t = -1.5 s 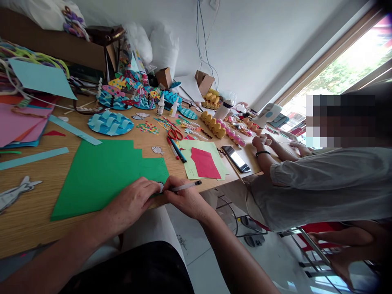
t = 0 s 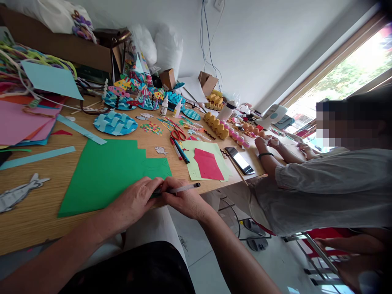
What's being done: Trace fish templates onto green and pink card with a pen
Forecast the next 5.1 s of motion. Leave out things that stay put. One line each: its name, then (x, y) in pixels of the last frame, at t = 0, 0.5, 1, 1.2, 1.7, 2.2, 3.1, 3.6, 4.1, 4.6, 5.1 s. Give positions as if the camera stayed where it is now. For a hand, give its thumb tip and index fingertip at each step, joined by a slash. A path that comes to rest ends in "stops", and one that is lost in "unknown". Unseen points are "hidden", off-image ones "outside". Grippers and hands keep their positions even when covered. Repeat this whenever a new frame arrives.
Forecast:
clear pen with black ends: (180, 189) (180, 190) (180, 190) (179, 191) (197, 191) (186, 197) (181, 189) (179, 189) (176, 191) (172, 190) (172, 192)
small light blue fish template: hidden hidden hidden hidden (161, 189) (161, 188) (152, 188) (151, 188) (150, 187) hidden hidden
left hand: (155, 196)/(163, 189) (156, 196)/(163, 190) (158, 196)/(162, 191) (158, 196)/(162, 191) (152, 197)/(164, 189) (152, 190)/(160, 196) (154, 189)/(158, 195) (154, 189)/(156, 196) (152, 185)/(155, 193) (150, 185)/(151, 192) (151, 185)/(151, 192)
right hand: (165, 197)/(164, 198) (163, 196)/(163, 198) (163, 196)/(163, 198) (163, 196)/(163, 198) (176, 183)/(175, 185) (170, 185)/(167, 185) (164, 196)/(161, 197) (163, 196)/(159, 197) (159, 195)/(156, 198) (154, 194)/(152, 197) (153, 194)/(151, 196)

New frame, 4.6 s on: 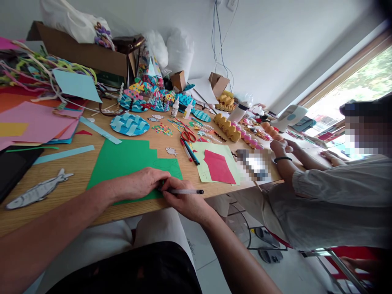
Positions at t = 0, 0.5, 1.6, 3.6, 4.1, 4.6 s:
clear pen with black ends: (183, 191) (182, 193) (192, 196) (207, 200) (205, 200) (198, 203)
small light blue fish template: hidden hidden (170, 188) (33, 183) (37, 199) (39, 192)
left hand: (161, 185)/(162, 192) (162, 185)/(162, 191) (166, 194)/(172, 188) (30, 178)/(47, 180) (32, 199)/(54, 190) (111, 196)/(129, 186)
right hand: (165, 194)/(163, 196) (164, 193)/(162, 196) (183, 191)/(177, 180) (192, 184)/(189, 181) (191, 185)/(187, 181) (188, 190)/(184, 183)

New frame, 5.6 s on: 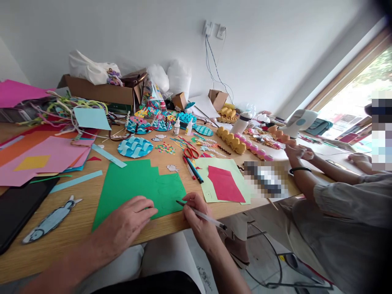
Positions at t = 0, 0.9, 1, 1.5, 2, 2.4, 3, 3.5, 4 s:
clear pen with black ends: (201, 214) (188, 213) (188, 213) (191, 215) (195, 214) (189, 212) (193, 215) (193, 218) (191, 220)
left hand: (145, 213)/(158, 213) (153, 219)/(165, 217) (153, 219)/(165, 216) (154, 217)/(164, 217) stops
right hand: (186, 206)/(182, 206) (176, 206)/(173, 208) (175, 206)/(173, 209) (178, 209)/(175, 213) (180, 209)/(177, 213) (177, 206)/(174, 209) (180, 212)/(177, 217) (178, 210)/(176, 214) (178, 213)/(174, 215)

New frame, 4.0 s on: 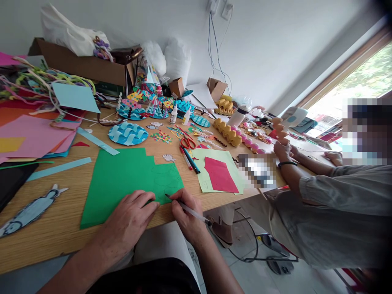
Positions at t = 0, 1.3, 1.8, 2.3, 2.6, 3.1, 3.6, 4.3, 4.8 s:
clear pen with black ends: (188, 209) (185, 210) (185, 210) (185, 210) (185, 210) (185, 210) (186, 210) (205, 208) (206, 208)
right hand: (175, 202)/(171, 204) (173, 203)/(169, 206) (173, 203)/(169, 207) (173, 203)/(169, 207) (173, 202)/(169, 206) (173, 203)/(169, 207) (173, 203)/(168, 206) (188, 200)/(186, 201) (188, 198)/(186, 199)

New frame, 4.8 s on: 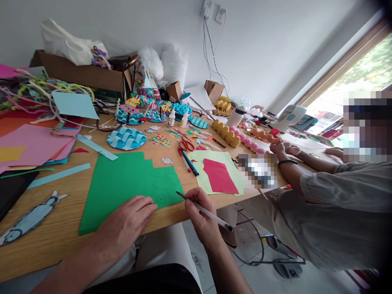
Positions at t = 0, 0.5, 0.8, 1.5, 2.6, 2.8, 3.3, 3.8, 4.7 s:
clear pen with black ends: (204, 211) (182, 186) (178, 188) (178, 190) (185, 189) (180, 190) stops
left hand: (146, 211)/(158, 210) (144, 186)/(152, 193) (147, 188)/(150, 194) (143, 187)/(152, 194) stops
right hand: (186, 201)/(185, 201) (172, 185)/(167, 183) (169, 185)/(165, 186) (168, 186)/(164, 187) (173, 188)/(169, 188) (170, 187)/(167, 188) stops

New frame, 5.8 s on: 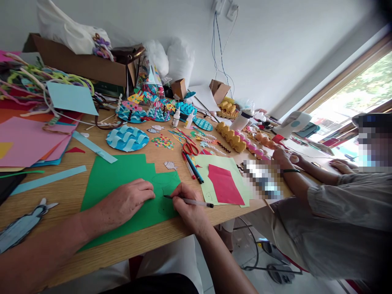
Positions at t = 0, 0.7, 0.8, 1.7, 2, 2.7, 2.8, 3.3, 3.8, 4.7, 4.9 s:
clear pen with black ends: (188, 201) (188, 201) (189, 201) (183, 203) (183, 203) (183, 202) (184, 202) (184, 201) (184, 201) (194, 199) (195, 184)
right hand: (177, 200)/(173, 200) (176, 201)/(172, 201) (175, 199)/(171, 199) (171, 199)/(167, 200) (171, 200)/(167, 200) (171, 199)/(168, 199) (171, 199)/(168, 200) (171, 198)/(168, 199) (171, 198)/(168, 199) (179, 192)/(176, 193) (179, 180)/(179, 183)

